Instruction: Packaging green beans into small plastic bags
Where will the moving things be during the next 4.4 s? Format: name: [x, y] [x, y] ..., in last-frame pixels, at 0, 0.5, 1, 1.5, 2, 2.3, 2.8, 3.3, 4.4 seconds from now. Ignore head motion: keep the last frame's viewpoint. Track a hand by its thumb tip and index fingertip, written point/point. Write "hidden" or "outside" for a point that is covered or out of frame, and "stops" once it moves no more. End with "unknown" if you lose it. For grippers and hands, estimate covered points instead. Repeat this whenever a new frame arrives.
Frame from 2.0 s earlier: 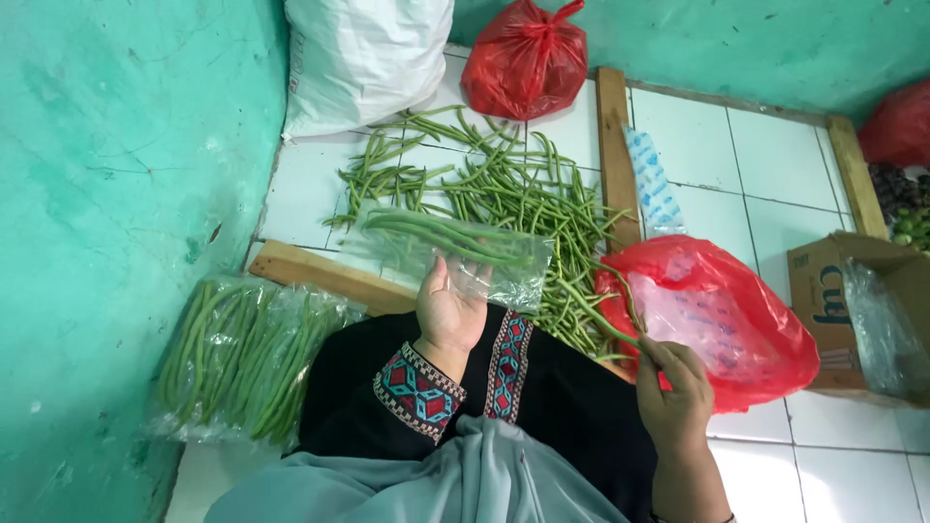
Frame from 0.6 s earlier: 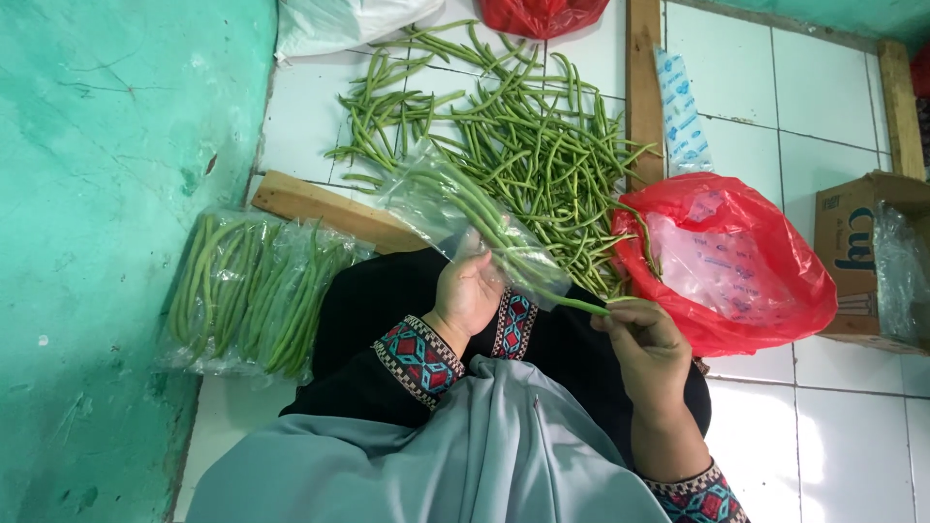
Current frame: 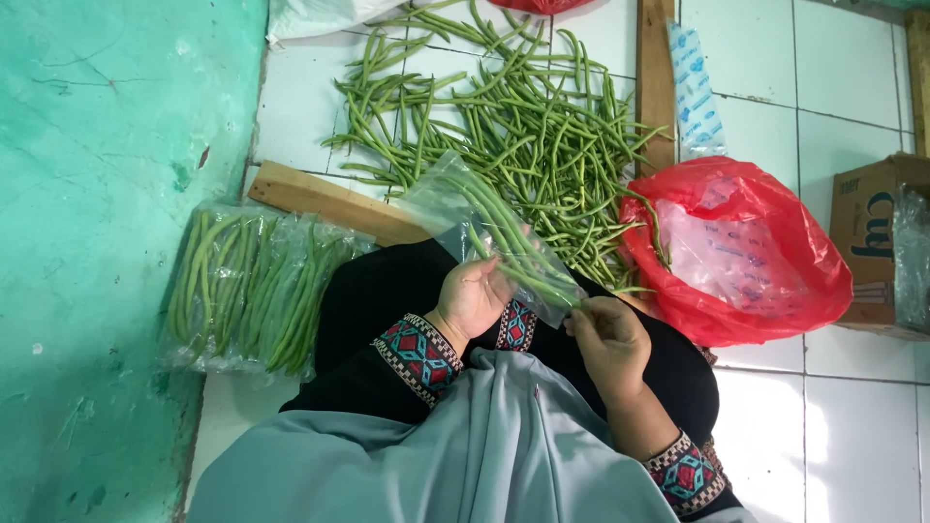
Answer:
clear plastic bag of green beans: [491, 238] [494, 247] [479, 247] [405, 206] [405, 207] [409, 210] [447, 215] [455, 220] [488, 249]
long green bean: hidden hidden hidden hidden hidden [434, 179] [549, 223] [709, 287] [530, 300]
left hand: [500, 251]/[514, 235] [497, 266]/[511, 252] [470, 246]/[491, 236] [396, 203]/[411, 190] [394, 205]/[412, 190] [408, 204]/[423, 196] [445, 225]/[465, 202] [442, 228]/[469, 192] [492, 266]/[514, 243]
right hand: [575, 312]/[585, 302] [551, 294]/[582, 289] [533, 283]/[535, 278] [521, 205]/[518, 199] [415, 184]/[404, 175] [444, 198]/[431, 189] [584, 249]/[594, 236] [808, 351]/[830, 353] [599, 340]/[614, 329]

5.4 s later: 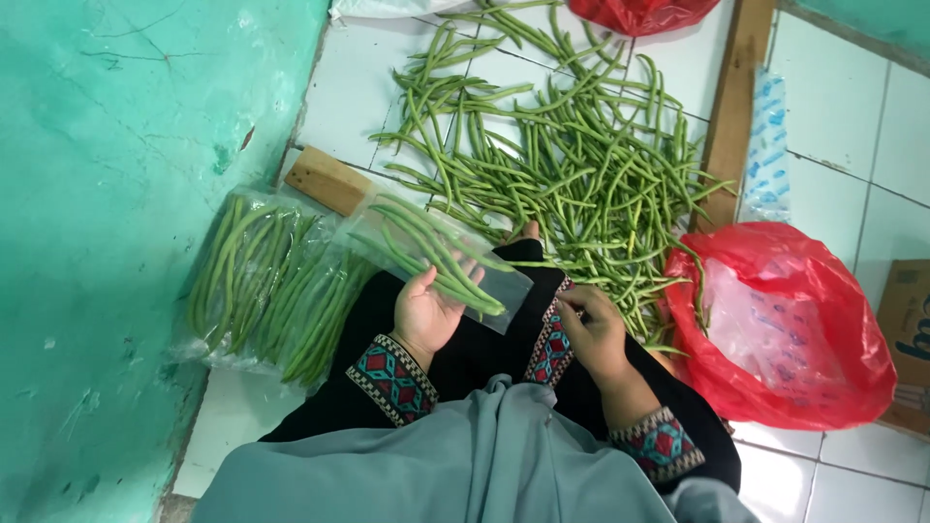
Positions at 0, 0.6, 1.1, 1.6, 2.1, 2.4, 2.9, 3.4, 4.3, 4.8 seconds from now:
clear plastic bag of green beans: [436, 259] [442, 254] [439, 253] [446, 257] [500, 300] [531, 333] [540, 342] [532, 334] [459, 264] [468, 262]
long green bean: hidden [444, 177] [508, 204] [677, 339] [683, 426] [600, 414] [550, 371] hidden hidden hidden
left hand: [434, 267]/[457, 249] [434, 252]/[459, 241] [433, 257]/[458, 242] [434, 268]/[465, 240] [492, 324]/[523, 269] [526, 358]/[547, 297] [536, 359]/[563, 338] [523, 346]/[547, 329] [457, 264]/[474, 243] [465, 264]/[481, 256]
right hand: [557, 299]/[559, 292] [449, 216]/[447, 211] [539, 242]/[539, 231] [758, 433]/[756, 414] outside/[788, 521] [694, 492]/[691, 480] [615, 434]/[623, 437] [595, 433]/[617, 427] [576, 299]/[579, 293] [516, 178]/[512, 167]

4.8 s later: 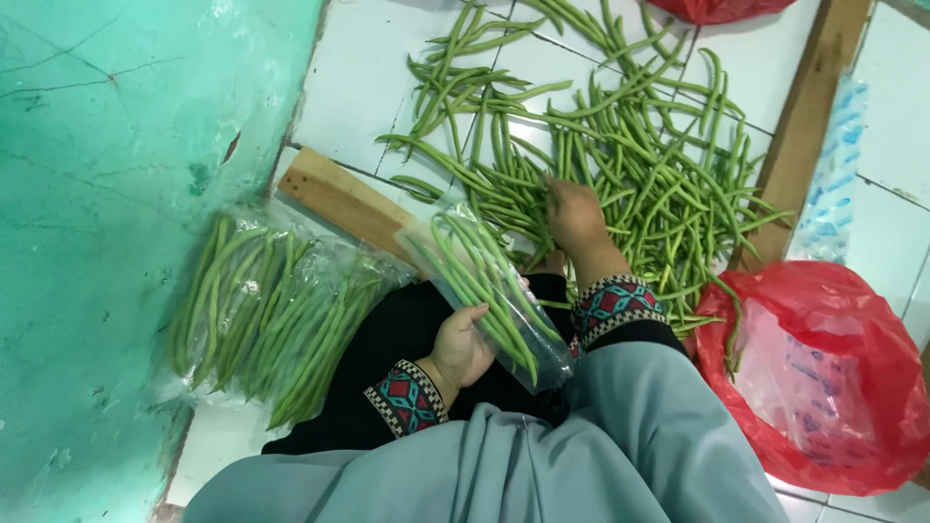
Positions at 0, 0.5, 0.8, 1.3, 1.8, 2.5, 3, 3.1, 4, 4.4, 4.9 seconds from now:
clear plastic bag of green beans: [487, 298] [485, 291] [477, 306] [464, 349] [481, 381] [522, 415] [518, 384] [520, 402] [546, 418] [561, 447] [562, 449]
long green bean: hidden [583, 192] [632, 221] [663, 454] [640, 491] [584, 463] [596, 445] [596, 450] hidden hidden hidden
left hand: [484, 301]/[501, 290] [491, 296]/[511, 282] [477, 309]/[506, 296] [464, 379]/[500, 317] [485, 407]/[521, 356] [532, 454]/[570, 407] [515, 407]/[543, 379] [524, 417]/[561, 387] [557, 456]/[587, 435] [564, 467]/[598, 454] [566, 476]/[612, 450]
right hand: [548, 196]/[544, 181] [568, 235]/[566, 227] [627, 258]/[632, 248] [706, 520]/[694, 491] outside outside/[623, 504] [648, 505]/[655, 500] [647, 502]/[650, 497] [641, 503]/[650, 500] outside outside

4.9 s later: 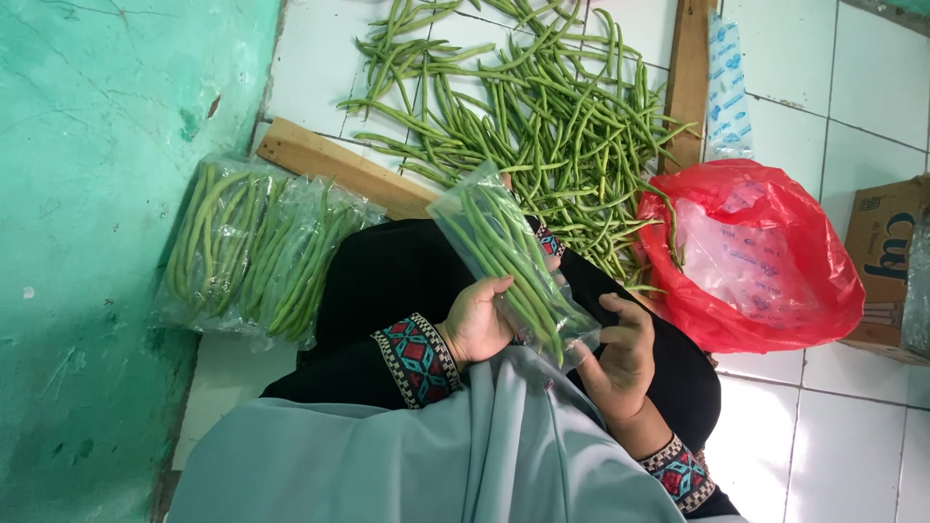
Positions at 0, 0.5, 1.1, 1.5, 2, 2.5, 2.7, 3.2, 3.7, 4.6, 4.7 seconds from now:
clear plastic bag of green beans: [511, 266] [522, 269] [513, 256] [534, 276] [557, 248] [622, 278] [615, 310] [555, 314] [463, 255] [253, 255] [253, 255]
left hand: [516, 280]/[553, 261] [508, 268]/[530, 262] [504, 268]/[518, 265] [518, 290]/[521, 291] [561, 256]/[569, 252] [567, 375]/[592, 362] [585, 322]/[595, 266] [550, 315]/[564, 305] [361, 289]/[355, 263] [195, 337]/[145, 349] [207, 337]/[191, 342]
right hand: [572, 343]/[601, 334] [622, 337]/[629, 321] [598, 334]/[619, 294] [639, 315]/[646, 309] [599, 295]/[609, 289] [685, 277]/[679, 269] [653, 289]/[650, 276] [587, 326]/[579, 303] [538, 218]/[525, 212] [295, 168]/[321, 154] [282, 181]/[302, 168]

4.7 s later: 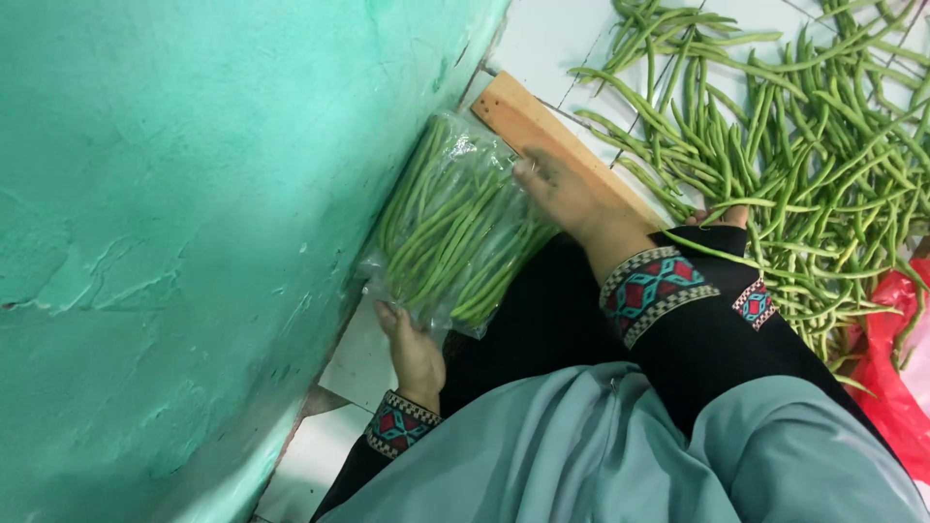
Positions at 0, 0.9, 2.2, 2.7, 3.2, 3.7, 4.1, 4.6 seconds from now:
small clear plastic bag: hidden hidden hidden hidden [911, 392] [797, 412] [806, 392] [815, 408]
left hand: [401, 309]/[377, 300] [489, 343]/[432, 315] [673, 356]/[695, 333] [669, 354]/[688, 334] [681, 350]/[698, 333] [737, 402]/[760, 355] [771, 399]/[779, 393] [780, 405]/[796, 406]
right hand: [510, 173]/[520, 154] [577, 234]/[591, 201] [919, 435]/outside [888, 365]/[893, 359] [929, 387]/[925, 369] [841, 462]/[829, 460] [878, 466]/[900, 467] [831, 460]/[831, 454]

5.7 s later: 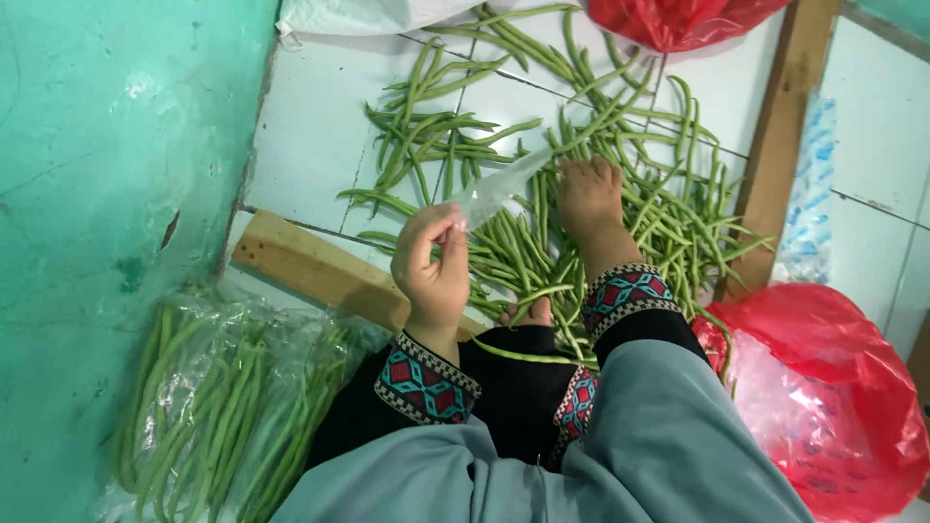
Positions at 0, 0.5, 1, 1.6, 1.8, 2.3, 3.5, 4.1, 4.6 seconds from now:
small clear plastic bag: [497, 189] [487, 199] [481, 208] [508, 213] [459, 232] [471, 228] [455, 230] [447, 227] [444, 228]
long green bean: [564, 154] [590, 207] [718, 297] [555, 209] hidden hidden hidden hidden hidden
long green bean: hidden hidden hidden hidden hidden [580, 238] [601, 254] hidden hidden
left hand: [454, 220]/[460, 219] [465, 218]/[462, 217] [477, 224]/[468, 220] [490, 225]/[490, 218] [475, 225]/[477, 221] [474, 224]/[473, 217] [478, 226]/[480, 218] [448, 218]/[449, 214] [448, 219]/[448, 215]
right hand: [561, 177]/[561, 165] [602, 218]/[605, 202] [828, 356]/[823, 350] [605, 236]/[638, 205] [631, 202]/[639, 190] [568, 243]/[585, 242] [681, 282]/[683, 272] [538, 257]/[538, 238] [590, 247]/[604, 229]

